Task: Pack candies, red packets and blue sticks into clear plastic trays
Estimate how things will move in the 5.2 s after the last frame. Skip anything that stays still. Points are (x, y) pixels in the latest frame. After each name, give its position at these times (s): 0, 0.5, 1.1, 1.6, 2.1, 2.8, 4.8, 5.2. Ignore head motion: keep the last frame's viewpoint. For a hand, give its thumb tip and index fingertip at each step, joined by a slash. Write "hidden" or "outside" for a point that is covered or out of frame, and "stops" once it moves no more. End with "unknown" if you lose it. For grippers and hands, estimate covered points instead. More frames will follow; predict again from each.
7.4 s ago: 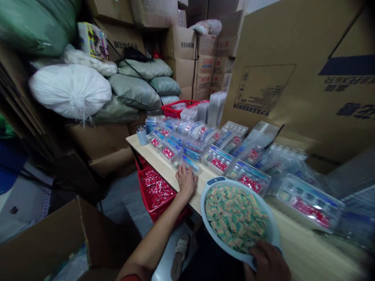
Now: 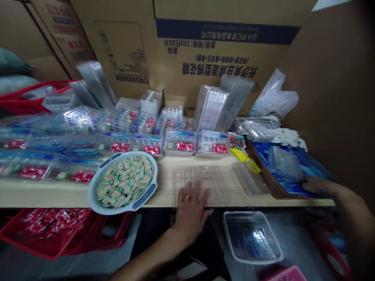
clear plastic tray: (187, 183) (178, 171) (177, 180) stops
blue stick: hidden hidden (222, 180) (214, 175) (200, 178) (185, 178) stops
blue stick: hidden hidden (231, 177) (217, 174) (209, 174) (208, 173) hidden (209, 181)
bunch of red packets: hidden hidden hidden hidden hidden hidden outside (150, 197)
left hand: (204, 208)/(207, 191) (191, 190)/(195, 184) (195, 194)/(198, 189) (196, 196)/(198, 189) (181, 197)/(183, 191) (185, 199)/(185, 186) (4, 234)/(12, 240) (151, 197)/(149, 200)

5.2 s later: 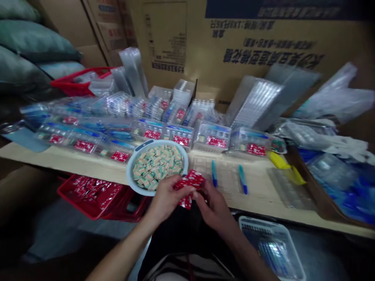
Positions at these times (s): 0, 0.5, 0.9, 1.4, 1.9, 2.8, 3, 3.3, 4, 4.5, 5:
red packet: (196, 180) (235, 175) (228, 181) stops
red packet: (186, 200) (196, 169) (197, 173) stops
bunch of red packets: (186, 184) (205, 157) (174, 156) (133, 154) hidden hidden hidden hidden hidden hidden hidden
left hand: (189, 185)/(184, 187) (202, 159)/(202, 163) (197, 164)/(200, 169) (131, 141)/(130, 143) (76, 194)/(67, 199) (151, 156)/(155, 152) (154, 152)/(154, 148) (155, 154)/(155, 152) (158, 155)/(163, 149) (152, 151)/(152, 145) (148, 154)/(150, 146)
right hand: (197, 192)/(193, 181) (240, 179)/(236, 175) (238, 188)/(229, 182) (207, 189)/(201, 176) (209, 187)/(205, 177) (170, 162)/(163, 157) (157, 157)/(159, 154) (158, 153)/(161, 155) (161, 154)/(161, 154) (162, 161)/(158, 153) (161, 157)/(163, 157)

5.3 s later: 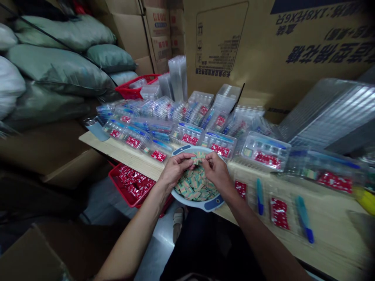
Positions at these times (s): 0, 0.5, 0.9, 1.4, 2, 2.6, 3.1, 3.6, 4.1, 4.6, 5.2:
small stack of green and beige candies: (196, 160) (196, 161) (191, 157) (190, 159) (192, 159) (198, 159) (203, 163) (241, 171) (241, 171) (240, 172) hidden
left hand: (196, 161)/(194, 156) (195, 161)/(194, 155) (192, 159)/(192, 151) (190, 160)/(189, 154) (192, 159)/(192, 153) (202, 161)/(197, 156) (204, 165)/(201, 158) (196, 158)/(195, 155) (197, 159)/(196, 158) (197, 160)/(195, 158) (240, 173)/(242, 178)
right hand: (202, 160)/(205, 162) (203, 159)/(202, 163) (201, 165)/(192, 152) (196, 166)/(190, 154) (202, 162)/(195, 157) (202, 161)/(199, 159) (208, 165)/(206, 161) (247, 175)/(243, 170) (249, 178)/(243, 167) (254, 187)/(240, 174) (259, 191)/(245, 184)

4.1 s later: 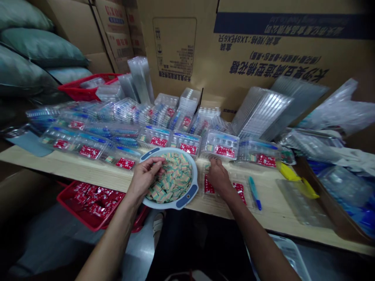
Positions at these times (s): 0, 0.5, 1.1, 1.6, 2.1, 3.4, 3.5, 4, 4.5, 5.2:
left hand: (165, 162)/(165, 161) (165, 163)/(164, 161) (206, 168)/(208, 173) (206, 167)/(207, 165) (209, 165)/(208, 165) unknown
right hand: (214, 172)/(209, 163) (218, 178)/(207, 169) (222, 181)/(211, 178) (220, 181)/(211, 174) (217, 182)/(209, 176) (216, 176)/(208, 167) (214, 175)/(206, 166) (180, 175)/(176, 171) (165, 167)/(167, 168) (167, 168)/(168, 169)

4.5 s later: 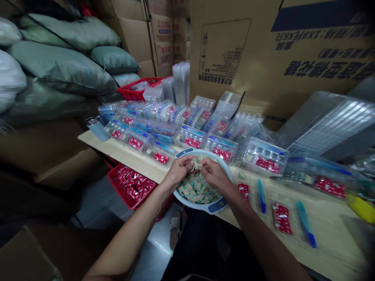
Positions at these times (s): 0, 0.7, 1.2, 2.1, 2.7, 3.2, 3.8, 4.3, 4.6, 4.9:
small stack of green and beige candies: (196, 165) (200, 165) (191, 157) (197, 159) (285, 190) (289, 196) (285, 196) (282, 197) stops
left hand: (198, 162)/(199, 159) (198, 162)/(200, 161) (191, 159)/(193, 151) (199, 160)/(197, 155) (283, 194)/(286, 191) (279, 194)/(285, 199) (287, 208)/(283, 208) (240, 197)/(246, 195) (182, 173)/(190, 160) (195, 183)/(198, 180)
right hand: (200, 166)/(200, 167) (201, 167)/(201, 168) (208, 164)/(200, 154) (225, 183)/(215, 169) (292, 238)/(283, 219) (292, 240)/(285, 220) (293, 239)/(285, 222) (295, 230)/(293, 219) (277, 219)/(272, 207) (236, 217)/(226, 203)

